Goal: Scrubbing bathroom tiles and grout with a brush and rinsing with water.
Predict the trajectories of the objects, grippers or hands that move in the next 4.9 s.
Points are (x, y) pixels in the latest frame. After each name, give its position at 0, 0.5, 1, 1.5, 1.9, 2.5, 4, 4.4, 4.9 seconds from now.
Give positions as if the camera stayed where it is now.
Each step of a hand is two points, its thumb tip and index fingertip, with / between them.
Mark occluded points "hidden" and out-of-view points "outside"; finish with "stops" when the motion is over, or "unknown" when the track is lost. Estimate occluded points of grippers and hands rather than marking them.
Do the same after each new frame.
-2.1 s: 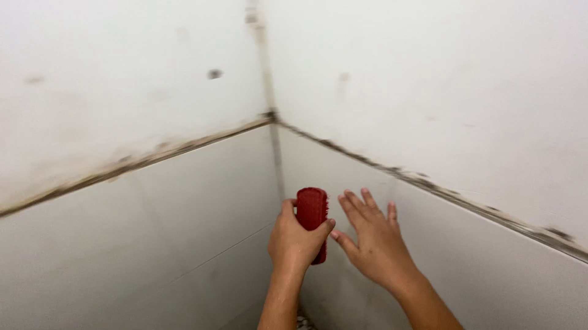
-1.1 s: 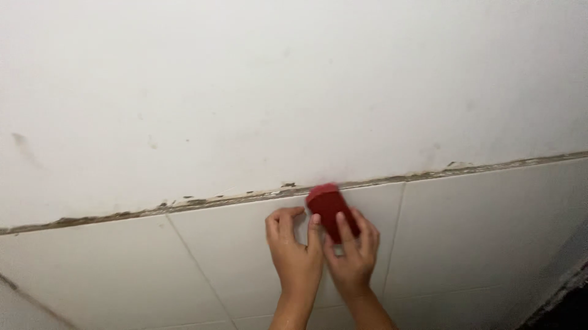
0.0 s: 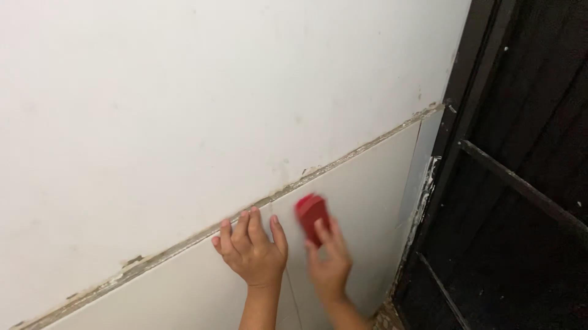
red scrub brush: (313, 219) (403, 174) (384, 217) (426, 161) (432, 164) (437, 141) (410, 206) (418, 165) (406, 204)
left hand: (269, 216)/(252, 209) (341, 193)/(330, 170) (371, 161)/(371, 145) (371, 162)/(369, 144) (372, 160)/(369, 142) (370, 161)/(369, 142) (373, 161)/(373, 140) stops
right hand: (308, 242)/(321, 220) (390, 188)/(408, 171) (373, 231)/(390, 219) (414, 171)/(430, 159) (415, 178)/(435, 163) (418, 156)/(440, 139) (402, 211)/(415, 205) (407, 173)/(425, 162) (400, 203)/(409, 199)

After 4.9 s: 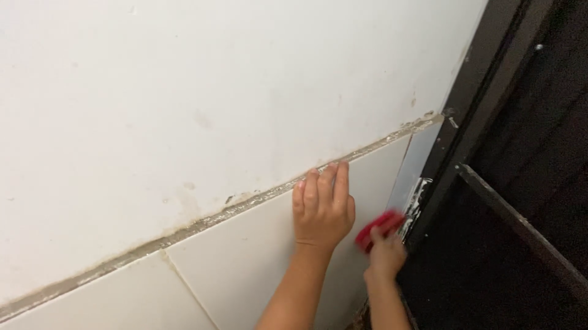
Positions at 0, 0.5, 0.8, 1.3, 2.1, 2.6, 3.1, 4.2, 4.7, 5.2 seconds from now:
red scrub brush: (380, 230) (338, 298) (397, 223) hidden hidden (336, 317) outside (348, 315) (338, 320) outside
left hand: (340, 189)/(340, 163) (340, 188)/(342, 160) (339, 189)/(342, 162) (337, 186)/(342, 159) outside/(314, 321) outside outside outside outside outside
right hand: (374, 228)/(385, 224) (338, 292)/(333, 295) (387, 227)/(401, 221) (340, 320)/(338, 320) (315, 325)/(313, 322) (340, 311)/(337, 316) (327, 327)/(328, 318) (356, 306)/(349, 307) (344, 312)/(337, 314) outside

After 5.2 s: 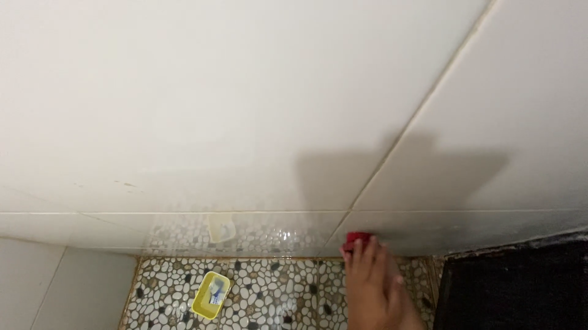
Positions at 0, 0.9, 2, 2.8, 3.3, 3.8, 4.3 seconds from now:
red scrub brush: (356, 243) (356, 244) (398, 247) (486, 229) (463, 242) (574, 237) (543, 230)
left hand: (402, 280)/(387, 246) (337, 252)/(330, 252) (381, 245)/(378, 248) (465, 233)/(443, 235) (460, 241)/(447, 244) (562, 241)/(532, 239) (541, 232)/(504, 230)
right hand: (387, 251)/(373, 240) (336, 242)/(344, 239) (401, 246)/(399, 244) (496, 232)/(493, 228) (470, 240)/(462, 244) outside/(579, 233) (559, 235)/(545, 235)

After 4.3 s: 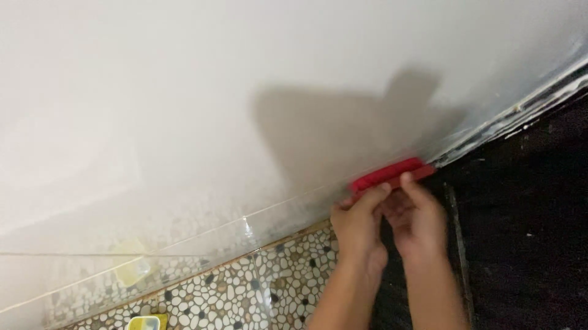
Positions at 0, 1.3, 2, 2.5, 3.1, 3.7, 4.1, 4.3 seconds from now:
red scrub brush: (391, 178) (311, 210) (285, 193) (280, 221) (252, 208) (242, 235) (184, 229) (204, 236)
left hand: (383, 185)/(359, 189) (300, 215)/(295, 219) (257, 204)/(251, 210) (264, 228)/(262, 231) (221, 224)/(218, 231) (221, 245)/(219, 249) (143, 248)/(144, 256) (175, 251)/(171, 255)
right hand: (407, 177)/(398, 180) (313, 208)/(316, 206) (288, 195)/(293, 184) (279, 225)/(284, 217) (254, 212)/(263, 202) (242, 240)/(248, 232) (181, 237)/(199, 216) (205, 241)/(219, 224)

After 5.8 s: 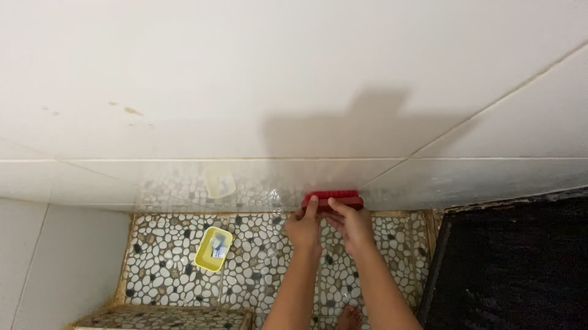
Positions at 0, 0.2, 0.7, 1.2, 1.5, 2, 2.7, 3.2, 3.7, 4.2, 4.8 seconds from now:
red scrub brush: (332, 202) (333, 200) (409, 99) hidden hidden (298, 134) hidden outside (236, 140) hidden outside
left hand: (313, 198)/(315, 203) (312, 192)/(310, 199) (343, 65)/(345, 85) unknown
right hand: (331, 199)/(332, 198) (333, 195)/(334, 195) (450, 62)/(413, 84) unknown

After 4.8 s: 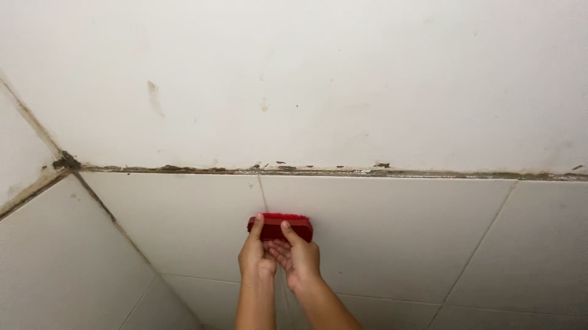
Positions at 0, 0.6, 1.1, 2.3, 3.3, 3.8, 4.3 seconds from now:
red scrub brush: (280, 227) (412, 199) (517, 120) outside (346, 49) outside outside
left hand: (257, 216)/(263, 222) (386, 190)/(388, 198) (457, 148)/(463, 154) outside/(563, 30) (335, 76)/(318, 52) (512, 126)/(511, 79) (498, 114)/(502, 82)
right hand: (282, 224)/(280, 231) (421, 193)/(423, 210) (481, 121)/(562, 106) (546, 68)/outside (341, 69)/(387, 5) outside outside

